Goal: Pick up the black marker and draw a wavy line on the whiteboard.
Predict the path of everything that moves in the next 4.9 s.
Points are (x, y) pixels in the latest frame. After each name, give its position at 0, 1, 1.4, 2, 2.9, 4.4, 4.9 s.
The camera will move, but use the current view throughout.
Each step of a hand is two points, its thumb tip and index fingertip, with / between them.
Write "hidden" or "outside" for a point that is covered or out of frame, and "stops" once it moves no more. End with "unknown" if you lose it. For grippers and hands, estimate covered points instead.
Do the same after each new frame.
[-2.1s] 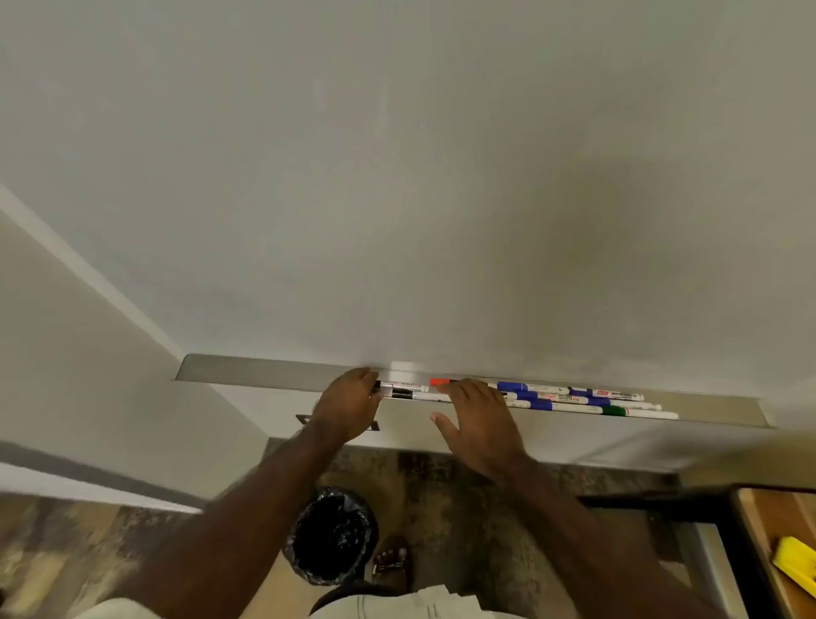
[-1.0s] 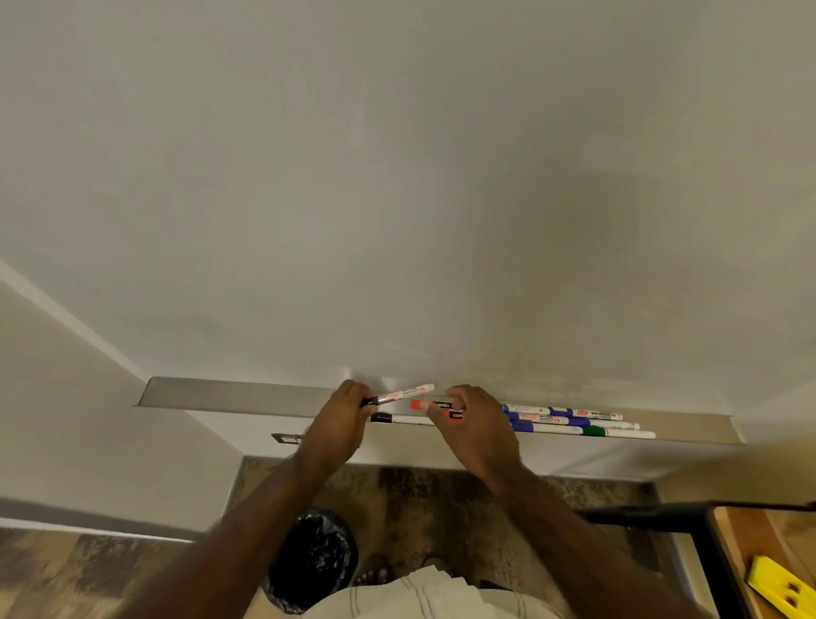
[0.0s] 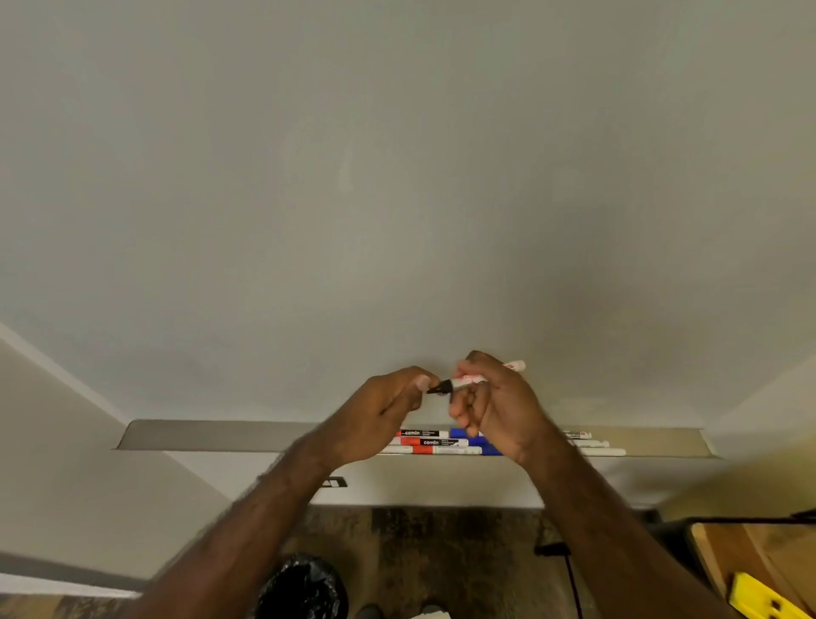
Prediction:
black marker with printed label: (474, 378) outside outside outside outside (453, 35) (454, 107)
black marker cap: (378, 318) outside outside outside outside outside outside
left hand: (417, 377)/(436, 392) outside outside outside outside outside outside
right hand: (464, 362)/(467, 384) outside outside outside outside outside (413, 59)/(424, 47)

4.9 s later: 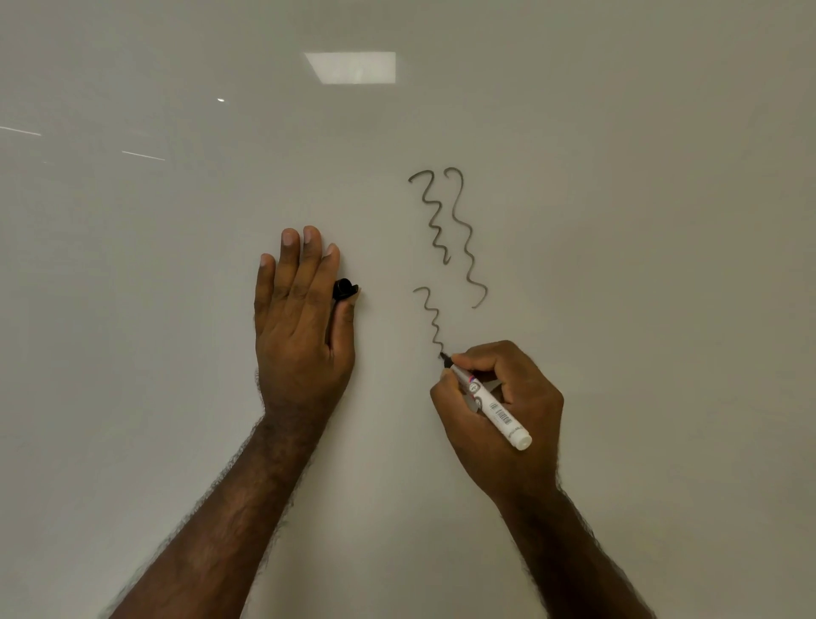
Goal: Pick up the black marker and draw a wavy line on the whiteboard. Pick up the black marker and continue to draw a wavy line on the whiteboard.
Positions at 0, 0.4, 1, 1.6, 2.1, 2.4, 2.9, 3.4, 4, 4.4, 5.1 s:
black marker with printed label: (487, 402) (496, 393) (512, 429) (457, 487) (379, 545) (331, 561) outside outside outside outside outside
black marker cap: (344, 290) (344, 292) (351, 357) (378, 497) (336, 567) (290, 584) outside outside outside stops
left hand: (336, 293)/(319, 251) (337, 295)/(320, 253) (352, 369)/(336, 324) (385, 513)/(381, 463) (327, 592)/(336, 538) (287, 599)/(300, 557) outside outside outside outside outside
right hand: (454, 371)/(464, 368) (467, 362)/(477, 356) (457, 413)/(470, 404) (448, 443)/(425, 475) (361, 511)/(344, 565) (319, 520)/(301, 570) outside outside outside outside outside

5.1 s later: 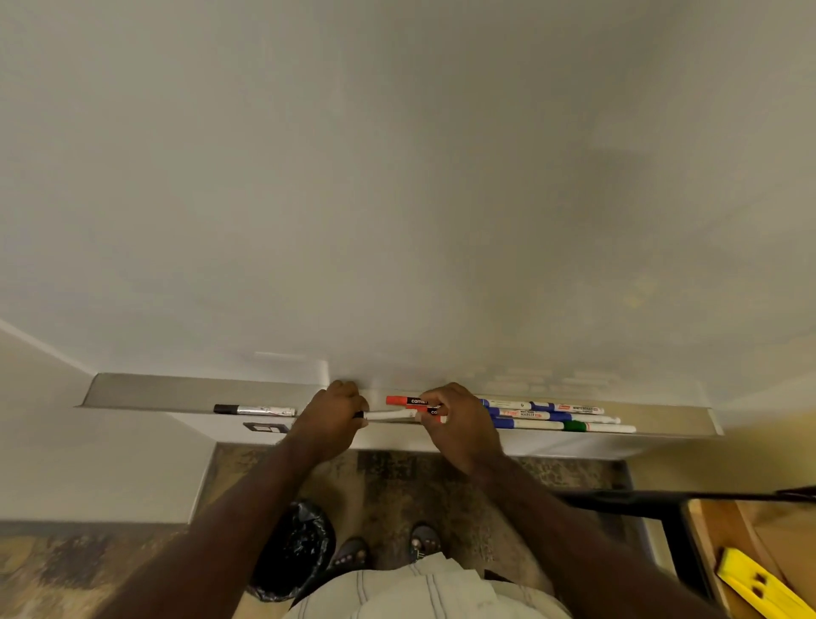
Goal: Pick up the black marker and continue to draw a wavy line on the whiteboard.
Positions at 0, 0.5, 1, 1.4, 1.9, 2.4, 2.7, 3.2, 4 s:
black marker with plain white barrel: (389, 415) (450, 407) (537, 411) (581, 346) outside hidden hidden hidden outside
black marker cap: (360, 415) (411, 415) (424, 375) (442, 319) hidden hidden hidden hidden hidden
left hand: (367, 416)/(367, 412) (426, 414)/(432, 409) (445, 400)/(469, 404) (434, 312)/(448, 255) unknown
right hand: (416, 411)/(423, 397) (442, 383)/(431, 418) (528, 372)/(511, 399) (566, 309)/(521, 306) outside unknown

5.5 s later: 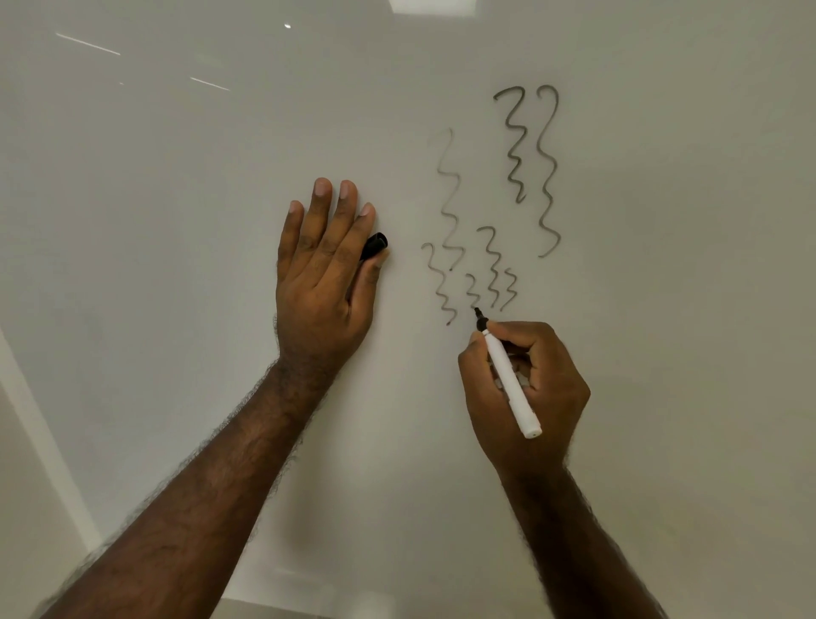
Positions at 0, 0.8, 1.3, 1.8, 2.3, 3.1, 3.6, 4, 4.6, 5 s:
black marker with plain white barrel: (507, 374) (468, 374) (487, 424) (484, 436) (428, 484) (371, 502) (274, 570) outside outside outside
black marker cap: (374, 245) (372, 262) (371, 269) (366, 371) (360, 481) (329, 507) (245, 568) outside stops
left hand: (365, 248)/(353, 209) (363, 264)/(352, 226) (363, 272)/(352, 233) (359, 380)/(358, 332) (351, 493)/(362, 447) (315, 519)/(329, 495) (239, 577)/(255, 549) (219, 609)/(233, 590) outside/(224, 615) (244, 611)/(247, 601)
right hand: (485, 337)/(498, 336) (448, 342)/(456, 338) (463, 386)/(471, 387) (458, 421)/(454, 408) (418, 453)/(401, 467) (360, 472)/(347, 499) (313, 576)/(311, 570) (291, 618)/outside outside outside

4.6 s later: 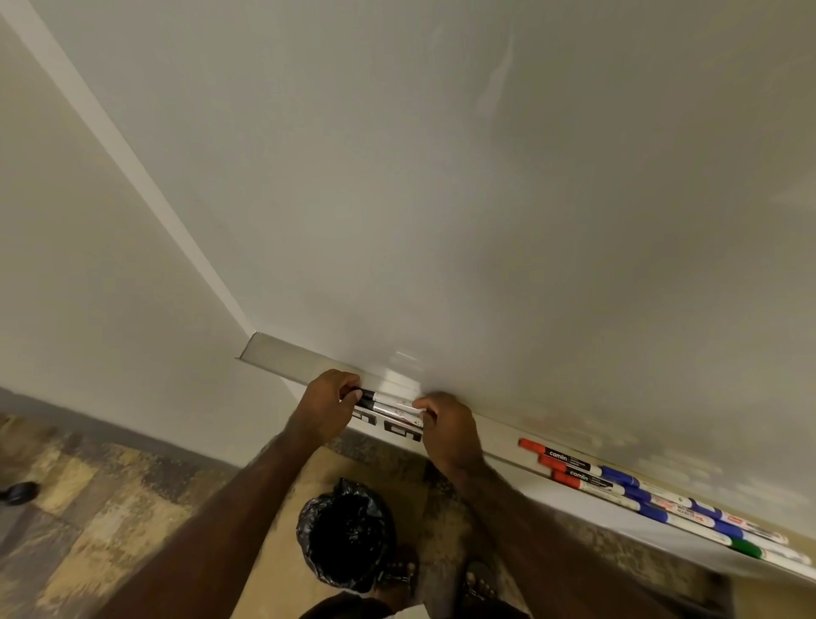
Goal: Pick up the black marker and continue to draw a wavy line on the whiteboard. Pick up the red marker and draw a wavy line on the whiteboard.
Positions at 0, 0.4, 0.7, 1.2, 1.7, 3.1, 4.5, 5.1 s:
red marker: (558, 456) (558, 456) (558, 456) (568, 459) (582, 454) (781, 474) hidden hidden
red marker cap: (532, 445) (532, 445) (532, 445) (538, 449) (559, 459) (602, 461) hidden hidden
left hand: (355, 393)/(356, 383) (378, 387)/(378, 379) (493, 424)/(489, 413) (524, 467)/(532, 452) (558, 466)/(563, 458) (603, 458)/(608, 459) unknown
right hand: (426, 413)/(414, 406) (464, 427)/(453, 416) (541, 454)/(535, 445) (632, 490)/(627, 478) (652, 494)/(649, 488) (772, 460)/(726, 439) unknown

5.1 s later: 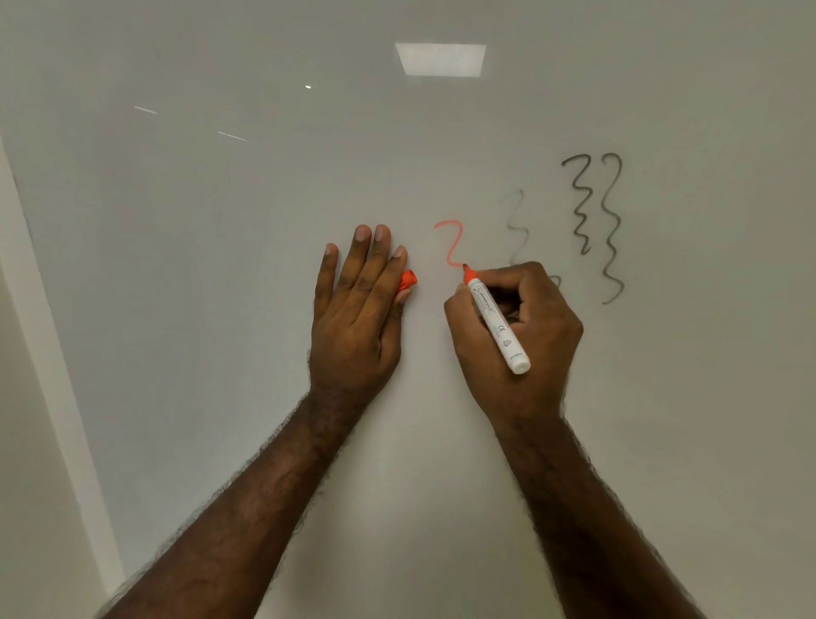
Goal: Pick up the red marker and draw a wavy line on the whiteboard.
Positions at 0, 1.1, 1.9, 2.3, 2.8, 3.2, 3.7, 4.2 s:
red marker: (495, 319) (524, 356) (522, 430) (523, 474) (509, 447) (517, 502) (539, 487) (551, 510)
red marker cap: (408, 279) (403, 290) (400, 303) (398, 315) (397, 326) (394, 339) (395, 361) (397, 378)
left hand: (397, 287)/(389, 246) (392, 296)/(384, 261) (388, 311)/(381, 275) (386, 322)/(379, 289) (386, 333)/(378, 300) (384, 345)/(376, 311) (385, 364)/(376, 331) (388, 382)/(378, 349)
right hand: (466, 292)/(479, 291) (492, 320)/(505, 320) (492, 394)/(503, 402) (501, 430)/(509, 438) (482, 418)/(492, 425) (495, 466)/(507, 474) (514, 455)/(526, 459) (525, 477)/(539, 483)

